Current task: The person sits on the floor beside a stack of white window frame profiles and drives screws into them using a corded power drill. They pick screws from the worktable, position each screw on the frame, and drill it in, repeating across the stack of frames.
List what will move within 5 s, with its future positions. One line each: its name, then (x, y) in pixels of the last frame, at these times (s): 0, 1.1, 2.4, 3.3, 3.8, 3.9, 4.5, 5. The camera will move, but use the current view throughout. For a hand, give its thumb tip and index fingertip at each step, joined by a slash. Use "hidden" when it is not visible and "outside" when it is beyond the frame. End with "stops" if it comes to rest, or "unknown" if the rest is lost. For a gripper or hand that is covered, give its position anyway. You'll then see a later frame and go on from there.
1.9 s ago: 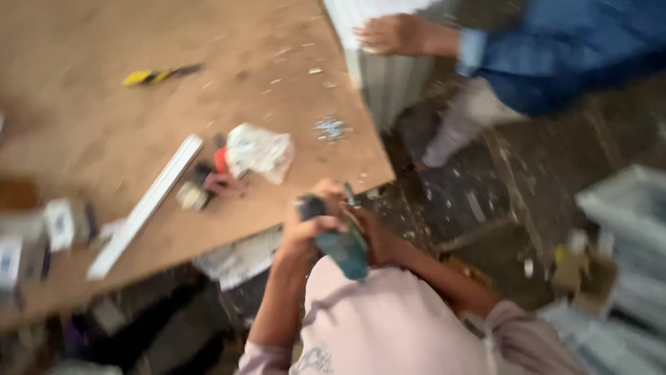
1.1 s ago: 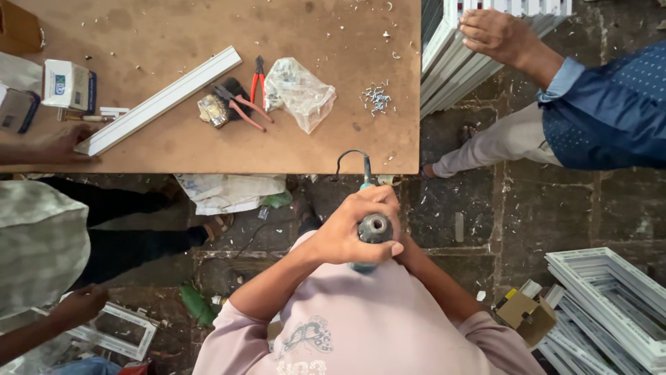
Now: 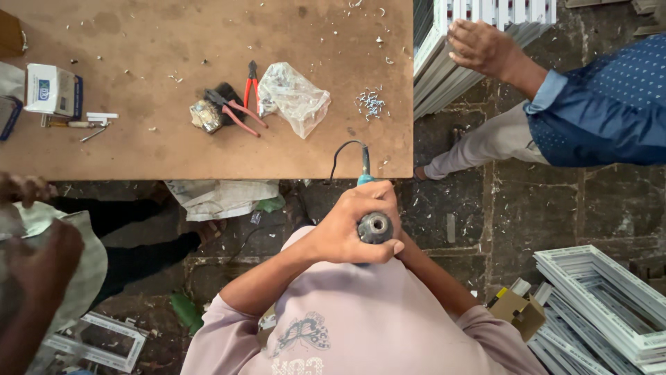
teal corded power drill: (373, 230) (367, 236) (347, 229) (325, 251) (325, 254) (330, 248) (340, 245) (343, 247)
left hand: (395, 249)/(389, 237) (385, 256)/(380, 242) (279, 203)/(294, 171) (282, 246)/(306, 235) (326, 271)/(319, 226) (342, 259)/(336, 247) (360, 249)/(350, 258) (365, 249)/(353, 260)
right hand: (364, 206)/(360, 204) (365, 206)/(355, 206) (338, 226)/(335, 216) (327, 234)/(321, 223) (324, 231)/(318, 218) (331, 227)/(327, 214) (340, 226)/(341, 213) (341, 233)/(344, 217)

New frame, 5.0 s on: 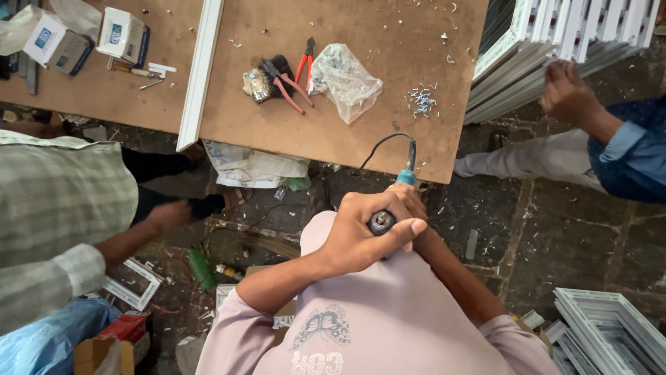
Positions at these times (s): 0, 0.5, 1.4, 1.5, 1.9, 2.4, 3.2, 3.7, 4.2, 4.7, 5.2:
teal corded power drill: (383, 225) (380, 224) (386, 226) (385, 227) (389, 233) (394, 239) (388, 219) (389, 218) (380, 218) (386, 217) (380, 215)
left hand: (417, 224)/(400, 234) (410, 224)/(394, 233) (414, 230)/(395, 234) (415, 231)/(397, 233) (422, 243)/(405, 239) (426, 250)/(407, 243) (422, 224)/(402, 226) (424, 224)/(404, 228) (420, 213)/(400, 224) (421, 213)/(402, 224) (415, 202)/(402, 215)

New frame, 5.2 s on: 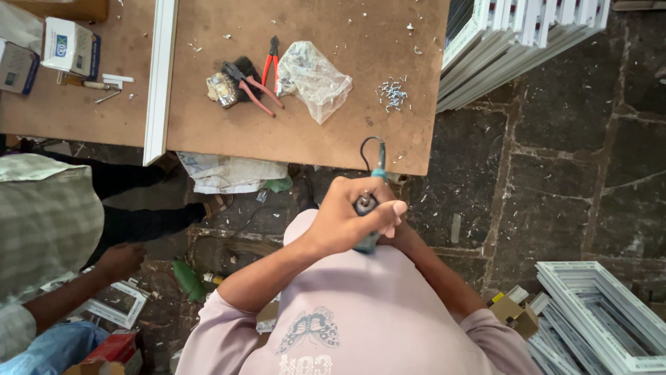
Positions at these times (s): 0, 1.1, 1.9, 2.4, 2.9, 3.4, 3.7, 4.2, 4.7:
teal corded power drill: (366, 217) (358, 211) (369, 198) (384, 202) (451, 222) (473, 213) (508, 191) outside outside
left hand: (400, 205)/(388, 218) (358, 156)/(364, 153) (364, 138)/(367, 137) (383, 143)/(384, 140) (441, 159)/(439, 152) (461, 149)/(463, 139) (416, 123)/(411, 127) (436, 73)/(413, 61) (422, 71)/(409, 66)
right hand: (363, 204)/(360, 204) (363, 222)/(373, 204) (378, 212)/(389, 196) (392, 219)/(404, 202) (452, 252)/(467, 207) (458, 243)/(478, 203) (508, 227)/(520, 188) outside/(655, 118) outside

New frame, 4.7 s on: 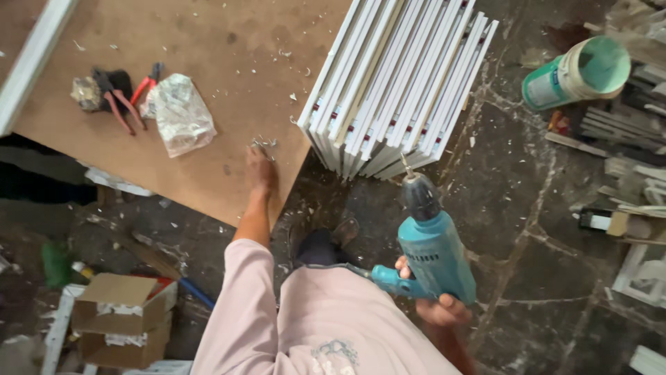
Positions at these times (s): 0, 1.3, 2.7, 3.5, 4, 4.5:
teal corded power drill: (434, 253) (561, 8) (527, 19) (459, 59) (411, 89) (398, 89)
handful of small silver screws: hidden hidden hidden (306, 158) (325, 140) (328, 138)
left hand: (263, 144)/(254, 135) (342, 169)/(345, 193) (164, 111)/(157, 176) (283, 145)/(285, 129) (291, 117)/(308, 112) (298, 113)/(304, 104)
right hand: (445, 298)/(426, 240) (590, 53)/(522, 29) outside (488, 72)/(462, 36) (443, 104)/(414, 65) (429, 103)/(401, 67)

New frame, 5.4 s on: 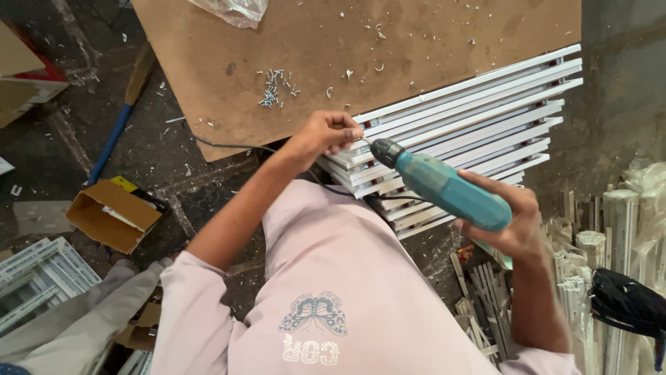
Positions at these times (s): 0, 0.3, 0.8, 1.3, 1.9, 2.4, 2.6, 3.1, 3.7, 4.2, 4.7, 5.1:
teal corded power drill: (444, 189) (446, 166) (430, 141) (422, 145) (422, 147) (415, 135) (408, 131) (406, 128) (402, 126) (392, 120) (397, 127) (459, 146)
left hand: (360, 132)/(357, 135) (364, 128)/(362, 125) (357, 127)/(362, 127) (357, 130)/(364, 129) (356, 129)/(364, 128) (363, 133)/(378, 116) (385, 160)/(401, 111) (386, 152)/(411, 110) (386, 150)/(402, 109) (383, 146)/(392, 102) (325, 112)/(337, 92) (326, 102)/(334, 100)
right hand: (459, 224)/(463, 170) (463, 200)/(460, 148) (448, 172)/(435, 120) (438, 174)/(427, 125) (438, 179)/(429, 127) (426, 164)/(422, 116) (413, 157)/(408, 112) (411, 158)/(406, 110) (408, 156)/(397, 111) (399, 150)/(392, 108) (410, 155)/(402, 109) (469, 178)/(476, 122)

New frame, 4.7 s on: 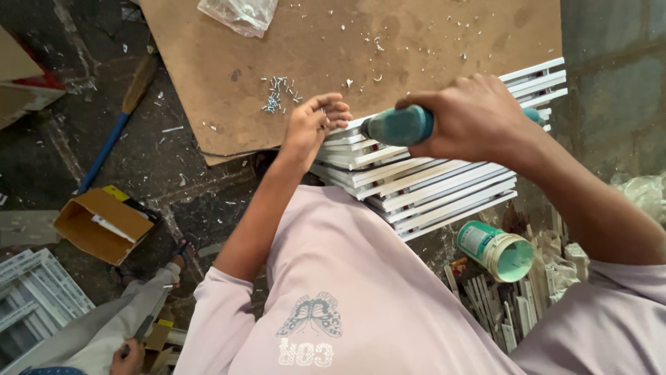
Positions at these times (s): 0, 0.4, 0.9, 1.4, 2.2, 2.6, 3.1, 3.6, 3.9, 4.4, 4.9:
teal corded power drill: (400, 125) (460, 141) (457, 170) (451, 176) (454, 186) (452, 186) (443, 187) (446, 186) (449, 186) (458, 154) (442, 142)
handful of small silver screws: (324, 121) (323, 133) (336, 123) (345, 127) (354, 131) (354, 130) (355, 138) (361, 134) hidden hidden hidden
left hand: (327, 116)/(338, 97) (328, 106)/(335, 105) (340, 103)/(349, 104) (353, 110)/(359, 106) (366, 118)/(368, 111) (364, 123)/(371, 112) (363, 110)/(370, 120) (367, 108)/(376, 119) (376, 113)/(375, 122) (387, 113)/(376, 123) (397, 111)/(368, 132)
right hand: (413, 151)/(404, 109) (470, 171)/(475, 118) (463, 201)/(479, 161) (457, 205)/(472, 166) (460, 215)/(475, 179) (459, 215)/(474, 179) (451, 217)/(464, 181) (454, 216)/(468, 181) (451, 213)/(472, 177) (466, 183)/(477, 138) (454, 166)/(453, 123)

